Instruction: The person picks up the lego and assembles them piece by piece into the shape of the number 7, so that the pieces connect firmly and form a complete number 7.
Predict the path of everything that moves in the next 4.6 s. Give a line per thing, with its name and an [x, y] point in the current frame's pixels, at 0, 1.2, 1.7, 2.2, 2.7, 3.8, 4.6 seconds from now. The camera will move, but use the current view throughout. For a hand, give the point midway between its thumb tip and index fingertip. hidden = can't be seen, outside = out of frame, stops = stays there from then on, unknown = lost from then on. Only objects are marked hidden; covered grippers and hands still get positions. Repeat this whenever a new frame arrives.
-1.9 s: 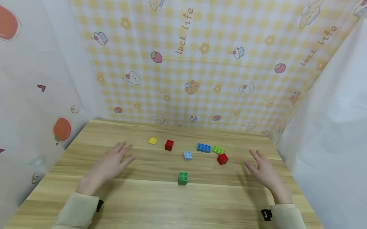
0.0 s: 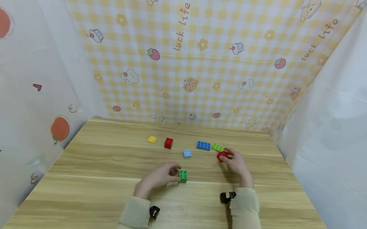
red square lego brick: [222, 156] [220, 159] [217, 155] [214, 154] [204, 156] [187, 167] [184, 170]
right hand: [221, 153] [218, 158] [217, 155] [212, 154] [202, 156] [183, 168] [181, 171]

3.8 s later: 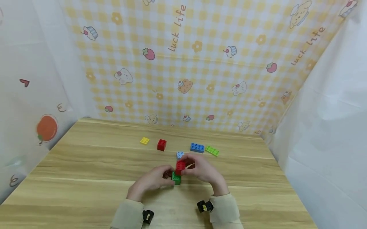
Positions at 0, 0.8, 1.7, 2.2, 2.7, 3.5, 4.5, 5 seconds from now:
left hand: [174, 180] [174, 180] [173, 180] [173, 180] [174, 180] [163, 160] [162, 142] [163, 145]

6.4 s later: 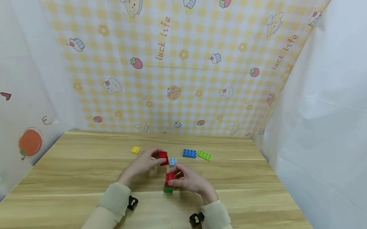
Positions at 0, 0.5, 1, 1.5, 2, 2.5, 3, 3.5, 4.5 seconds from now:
red square lego brick: [163, 158] [166, 160] [166, 166] [169, 170] stops
left hand: [163, 157] [166, 160] [166, 166] [170, 171] [171, 172] stops

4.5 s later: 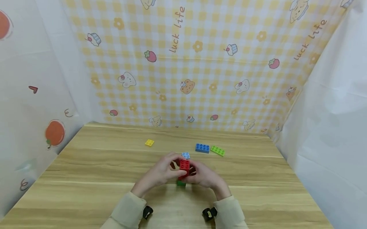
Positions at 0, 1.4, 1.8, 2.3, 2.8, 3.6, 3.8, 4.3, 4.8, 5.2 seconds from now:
right hand: [178, 175] [177, 176] [178, 175] [189, 173] [212, 158] [220, 152] [221, 152] [218, 154] [219, 152] [219, 149]

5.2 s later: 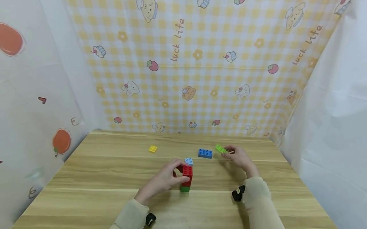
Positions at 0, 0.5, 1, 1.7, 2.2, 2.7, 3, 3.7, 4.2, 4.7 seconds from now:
red square lego brick: [188, 172] [187, 173] [187, 172] [187, 172] [186, 175] [186, 177] stops
lime green flat lego plate: [221, 149] [217, 152] [204, 154] [191, 158] [184, 165] [183, 168] stops
left hand: [188, 174] [187, 174] [187, 174] [187, 174] [187, 173] [185, 175] [185, 175] [185, 175] [183, 176] [173, 169]
right hand: [222, 153] [216, 156] [203, 157] [190, 161] [183, 166] [182, 170] stops

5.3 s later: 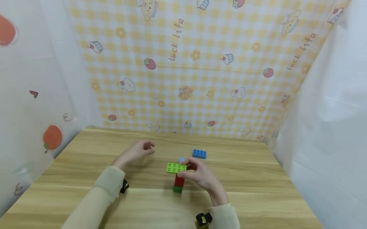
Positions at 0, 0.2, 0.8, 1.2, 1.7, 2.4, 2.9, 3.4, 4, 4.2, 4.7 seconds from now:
yellow square lego plate: [147, 148] [147, 148] [148, 147] [148, 146] [148, 146] [149, 146] [156, 154] [159, 158] [161, 164] [161, 166] [163, 166]
left hand: [151, 150] [149, 148] [147, 148] [144, 149] [144, 149] [147, 148] [157, 156] [160, 162] [164, 168] [165, 170] [167, 170]

